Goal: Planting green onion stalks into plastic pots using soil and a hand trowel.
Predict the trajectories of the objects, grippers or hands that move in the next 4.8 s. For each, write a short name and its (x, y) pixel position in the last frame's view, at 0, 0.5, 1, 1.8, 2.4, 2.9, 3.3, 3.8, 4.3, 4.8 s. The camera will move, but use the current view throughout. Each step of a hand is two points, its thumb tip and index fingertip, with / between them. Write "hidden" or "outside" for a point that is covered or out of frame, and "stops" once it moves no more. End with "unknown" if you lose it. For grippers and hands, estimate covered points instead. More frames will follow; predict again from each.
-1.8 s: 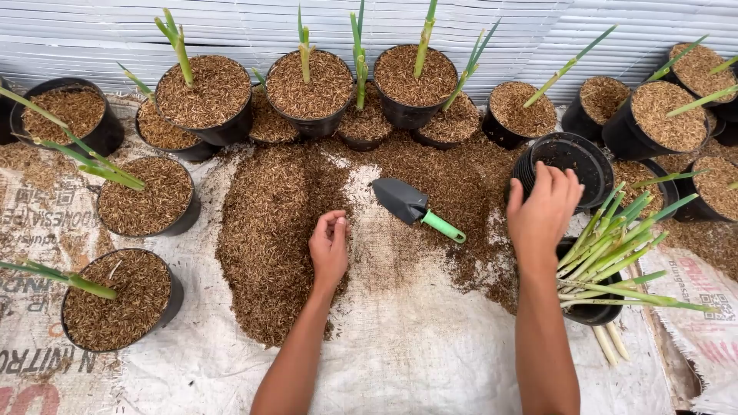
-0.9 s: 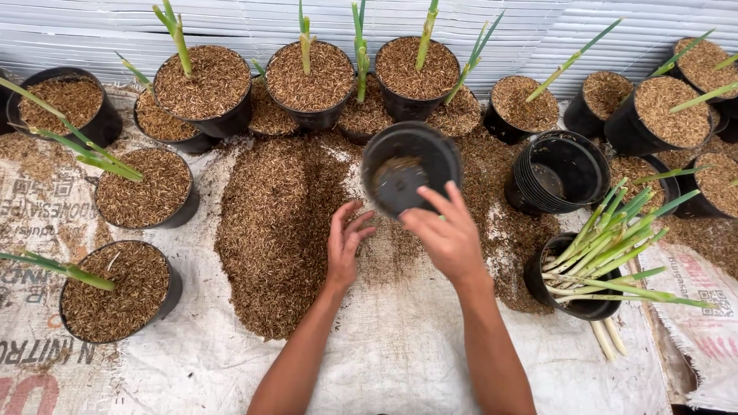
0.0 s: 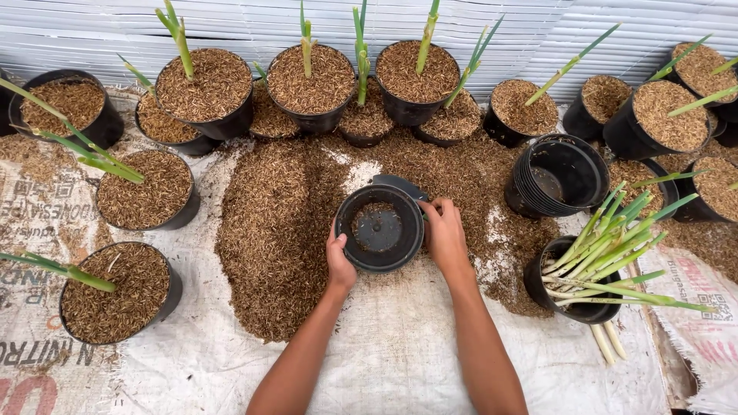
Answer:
black plastic pot: (379, 228) (386, 237) (389, 242) (387, 245) (393, 253) (392, 252) stops
hand trowel with green handle: (417, 197) (491, 204) (458, 197) (481, 216) (447, 205) (460, 203) (455, 212) (474, 226) (452, 221) (452, 213)
left hand: (344, 238)/(346, 210) (351, 237)/(360, 210) (355, 236)/(366, 214) (355, 235)/(369, 214) (354, 241)/(367, 226) (340, 222)/(357, 214) (335, 219)/(348, 222) (355, 238)/(355, 227) (351, 233)/(354, 225) (353, 232)/(356, 224)
right hand: (426, 225)/(420, 209) (492, 239)/(499, 215) (459, 211)/(463, 203) (486, 224)/(488, 207) (445, 207)/(443, 193) (454, 205)/(456, 188) (448, 217)/(446, 195) (482, 227)/(481, 205) (451, 224)/(447, 207) (453, 213)/(453, 194)

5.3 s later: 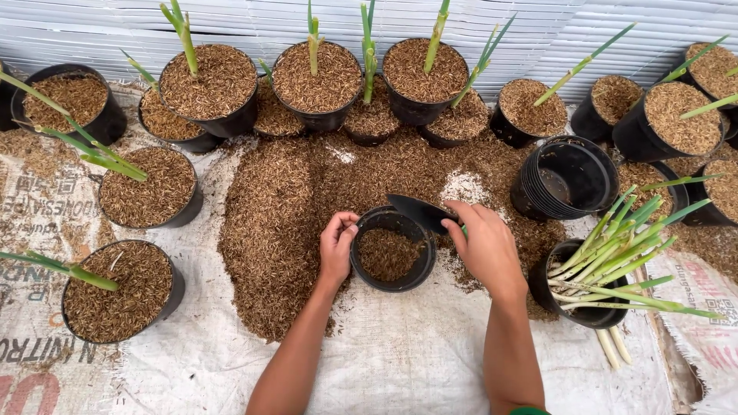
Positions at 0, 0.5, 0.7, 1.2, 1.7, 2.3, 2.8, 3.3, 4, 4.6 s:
hand trowel with green handle: (438, 221) (405, 218) (390, 214) (419, 208) (402, 217) (423, 213) (415, 206) (407, 207) (412, 221) (477, 195)
right hand: (447, 223)/(444, 205) (402, 219)/(403, 209) (399, 213)/(398, 211) (424, 210)/(428, 215) (405, 220)/(403, 209) (433, 216)/(427, 208) (426, 209)/(420, 196) (417, 210)/(413, 197) (420, 218)/(411, 206) (489, 173)/(479, 172)

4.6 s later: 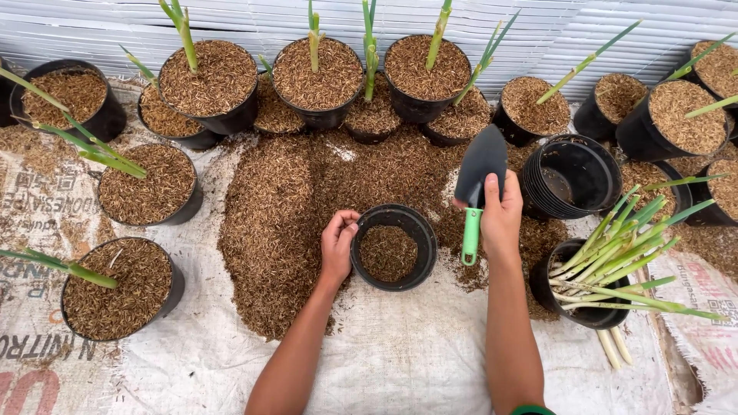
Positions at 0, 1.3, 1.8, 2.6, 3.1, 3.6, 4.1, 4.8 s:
hand trowel with green handle: (477, 194) (421, 166) (493, 173) (467, 187) (471, 195) (465, 204) (464, 207) (427, 209)
left hand: (355, 224)/(362, 220) (355, 223)/(364, 220) (355, 224)/(364, 220) (353, 224)/(360, 217) (350, 221)/(358, 215) (348, 234)/(354, 221) (322, 226)/(343, 241) (350, 228)/(353, 225)
right hand: (490, 172)/(480, 171) (432, 173)/(416, 164) (492, 188)/(492, 170) (473, 198)/(461, 182) (483, 192)/(477, 180) (466, 196)/(461, 187) (461, 198)/(456, 187) (424, 217)/(440, 198)

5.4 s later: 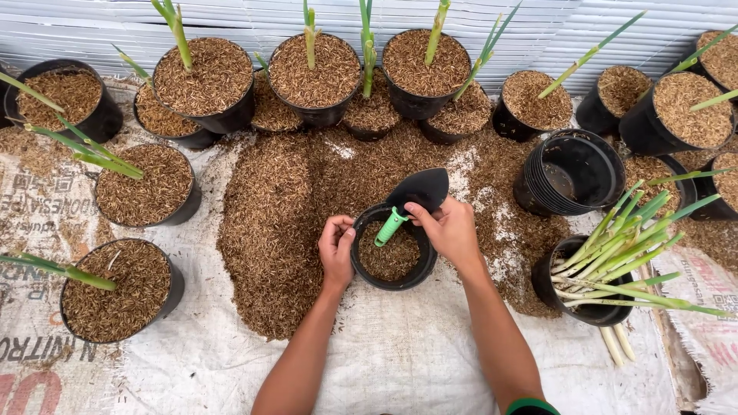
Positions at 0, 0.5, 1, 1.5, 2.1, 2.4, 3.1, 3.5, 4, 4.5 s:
hand trowel with green handle: (407, 205) (420, 207) (418, 207) (405, 213) (415, 202) (409, 208) (424, 211) (418, 216) (405, 221) (478, 205)
right hand: (410, 207)/(412, 204) (423, 207)/(425, 212) (426, 206)/(424, 201) (411, 214)/(408, 205) (424, 204)/(420, 206) (417, 207)/(412, 203) (435, 208)/(433, 207) (426, 212)/(419, 205) (413, 216)/(406, 206) (464, 191)/(470, 179)

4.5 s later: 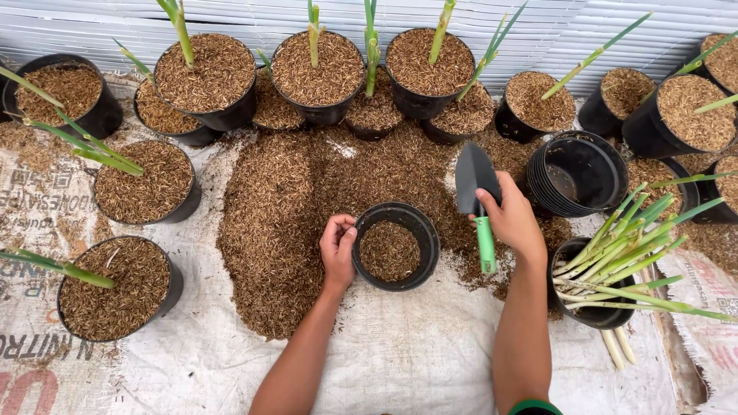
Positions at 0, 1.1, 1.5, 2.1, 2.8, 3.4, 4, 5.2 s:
hand trowel with green handle: (480, 206) (460, 211) (458, 215) (453, 216) (415, 207) (413, 208) (411, 217) (445, 187)
right hand: (466, 192)/(472, 180) (459, 204)/(449, 194) (450, 209)/(440, 198) (451, 208)/(442, 190) (418, 208)/(417, 217) (419, 211)/(416, 213) (414, 223)/(412, 222) (453, 189)/(444, 177)

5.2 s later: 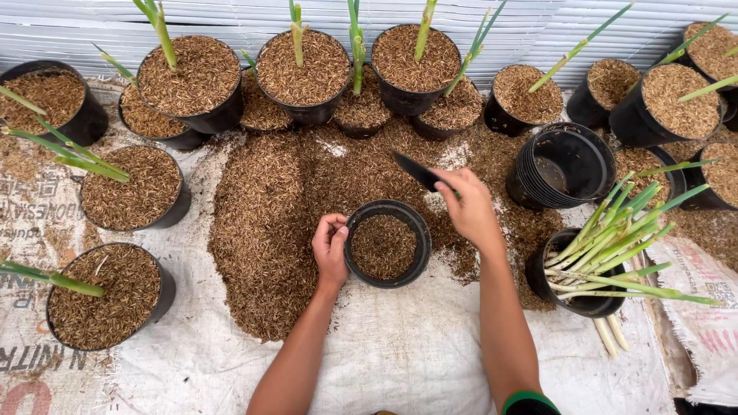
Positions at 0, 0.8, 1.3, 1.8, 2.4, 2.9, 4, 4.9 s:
hand trowel with green handle: (435, 183) (420, 199) (420, 199) (420, 199) (420, 199) (419, 197) (440, 187) (441, 195)
green onion stalk: (632, 286) (644, 289) (651, 277) (500, 207) (394, 218) (394, 225) stops
left hand: (345, 227)/(349, 222) (345, 227)/(351, 223) (344, 226)/(350, 222) (338, 225)/(343, 218) (382, 245)/(388, 223) (385, 240)/(385, 228) stops
right hand: (442, 185)/(433, 174) (601, 276)/(600, 274) (603, 261)/(609, 272) (456, 220)/(459, 214) (392, 234)/(382, 235) (430, 216)/(421, 195) (440, 184)/(434, 174) (457, 194)/(453, 177)

